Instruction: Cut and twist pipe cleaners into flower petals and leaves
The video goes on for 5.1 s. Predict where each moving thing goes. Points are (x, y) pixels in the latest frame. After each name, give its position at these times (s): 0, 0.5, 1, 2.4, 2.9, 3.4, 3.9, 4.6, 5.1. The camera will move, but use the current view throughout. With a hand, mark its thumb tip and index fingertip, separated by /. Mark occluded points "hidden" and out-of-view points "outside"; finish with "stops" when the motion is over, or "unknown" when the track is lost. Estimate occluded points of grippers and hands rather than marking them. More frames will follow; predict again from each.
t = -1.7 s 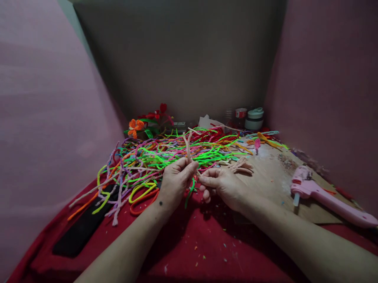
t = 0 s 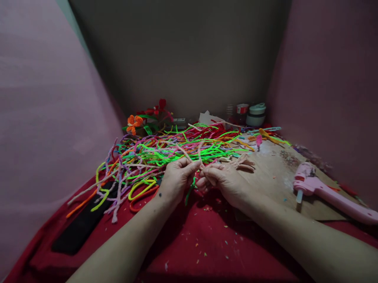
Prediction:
pale peach pipe cleaner petal: (200, 166) (201, 169) (198, 175) (193, 164) (196, 173) (197, 175) (201, 185) (203, 183) (210, 173)
left hand: (201, 161)/(196, 171) (201, 172)/(202, 177) (202, 173)/(198, 180) (196, 172)/(190, 180) (197, 169)/(194, 177) (198, 169)/(198, 175) (199, 170)/(200, 176) (200, 170)/(199, 176) (203, 179)/(211, 181)
right hand: (204, 172)/(209, 180) (208, 180)/(213, 186) (205, 180)/(205, 190) (204, 170)/(196, 166) (201, 175)/(203, 186) (196, 176)/(201, 186) (199, 186)/(201, 187) (199, 183)/(202, 182) (208, 170)/(212, 170)

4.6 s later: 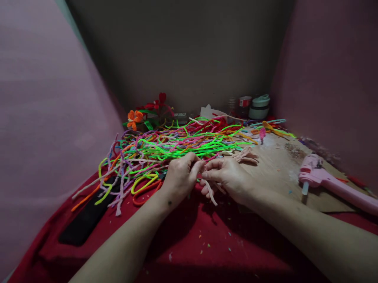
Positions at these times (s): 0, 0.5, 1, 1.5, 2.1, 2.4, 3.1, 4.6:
pale peach pipe cleaner petal: (204, 176) (211, 165) (210, 162) (206, 164) (207, 162) (207, 164) (209, 159) (209, 160)
left hand: (202, 163)/(201, 169) (205, 172)/(213, 174) (207, 169)/(208, 169) (204, 167)/(201, 166) (205, 167)/(206, 165) (202, 166)/(206, 163) (205, 176)/(215, 173) (207, 173)/(206, 156)
right hand: (201, 176)/(204, 175) (209, 163)/(214, 163) (209, 164)/(212, 162) (205, 168)/(209, 168) (208, 160)/(212, 163) (206, 163)/(213, 166) (207, 162)/(214, 165) (209, 160)/(213, 156)

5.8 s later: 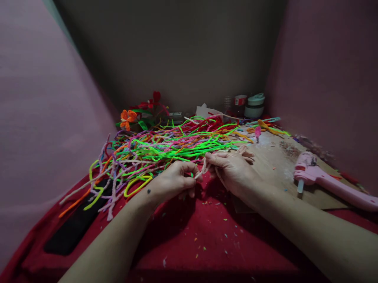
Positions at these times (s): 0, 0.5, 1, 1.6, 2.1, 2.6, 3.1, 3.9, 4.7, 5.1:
pale peach pipe cleaner petal: (204, 167) (203, 164) (199, 155) (196, 157) (198, 157) (204, 165) (207, 167) (204, 161) (201, 163) (193, 172)
left hand: (200, 185)/(202, 183) (206, 167)/(201, 172) (197, 158)/(195, 164) (201, 161)/(197, 163) (202, 162)/(200, 161) (208, 167)/(205, 169) (199, 169)/(196, 173) (204, 167)/(202, 173) (203, 168)/(201, 174) (197, 162)/(200, 155)
right hand: (205, 155)/(208, 167) (205, 154)/(207, 166) (202, 162)/(205, 166) (205, 153)/(208, 157) (201, 161)/(203, 169) (203, 155)/(205, 162) (206, 153)/(209, 161) (205, 163)/(202, 161) (200, 161)/(200, 167) (196, 169)/(198, 179)

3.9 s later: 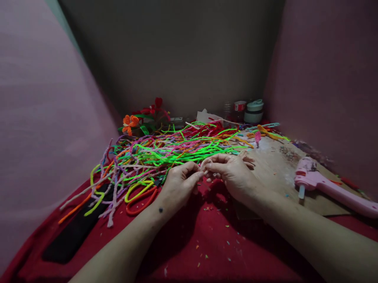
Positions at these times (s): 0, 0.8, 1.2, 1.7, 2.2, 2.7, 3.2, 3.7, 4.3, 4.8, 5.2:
pale peach pipe cleaner petal: (205, 166) (202, 168) (195, 177) (198, 181) (197, 178) (197, 177) (200, 175) (198, 179) stops
left hand: (205, 172)/(204, 178) (204, 173)/(202, 180) (199, 167)/(201, 160) (196, 174)/(199, 180) (197, 171)/(199, 175) (196, 169)/(197, 174) (198, 170)/(195, 179) (199, 177)/(202, 177) (198, 179)/(201, 178) (199, 170)/(201, 171) (197, 162)/(195, 173)
right hand: (206, 168)/(204, 166) (201, 167)/(202, 172) (197, 175)/(200, 184) (199, 188)/(201, 192) (197, 183)/(199, 189) (194, 183)/(201, 191) (197, 181)/(203, 189) (198, 183)/(201, 192) (200, 188)/(201, 195) (199, 188)/(199, 197) (194, 182)/(202, 196)

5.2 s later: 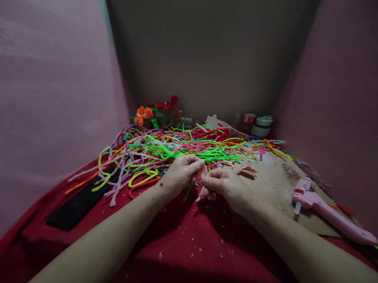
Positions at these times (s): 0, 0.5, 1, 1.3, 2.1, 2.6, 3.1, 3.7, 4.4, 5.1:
pale peach pipe cleaner petal: (204, 175) (212, 165) (214, 161) (212, 161) (206, 169) (205, 169) (206, 173) (206, 167) (206, 168) (211, 165)
left hand: (206, 161)/(202, 170) (207, 171)/(202, 176) (212, 167)/(211, 171) (211, 167)/(208, 172) (211, 171)/(208, 174) (211, 172)/(209, 176) (210, 178)/(210, 179) (214, 170)/(209, 174) (207, 170)/(209, 169) (210, 171)/(209, 179)
right hand: (201, 178)/(205, 193) (207, 170)/(218, 181) (211, 166)/(212, 174) (210, 167)/(210, 175) (208, 167)/(209, 170) (208, 167)/(213, 174) (209, 170)/(213, 176) (212, 165)/(213, 173) (209, 168)/(213, 174) (213, 169)/(218, 179)

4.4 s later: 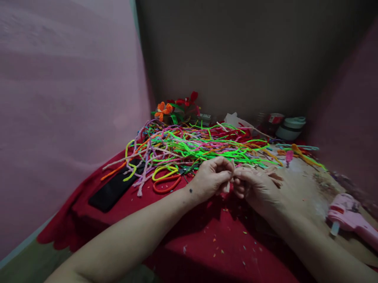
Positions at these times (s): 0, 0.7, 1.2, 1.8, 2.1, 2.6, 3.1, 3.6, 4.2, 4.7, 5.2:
pale peach pipe cleaner petal: (232, 172) (238, 170) (241, 171) (243, 169) (241, 170) (237, 171) (244, 155) (259, 170) (263, 172) stops
left hand: (232, 174)/(234, 173) (236, 176)/(233, 183) (232, 177)/(230, 183) (236, 173)/(236, 176) (235, 174)/(229, 182) (237, 175)/(229, 182) (234, 161)/(226, 168) (256, 166)/(250, 174) (220, 184)/(221, 189) (223, 176)/(223, 180) (212, 161)/(214, 152)
right hand: (234, 172)/(237, 178) (237, 173)/(242, 184) (237, 175)/(242, 181) (240, 175)/(244, 183) (239, 172)/(241, 181) (240, 167)/(239, 180) (223, 189)/(228, 205) (222, 196)/(230, 210) (220, 195)/(229, 210) (222, 196)/(232, 211) (220, 196)/(234, 211)

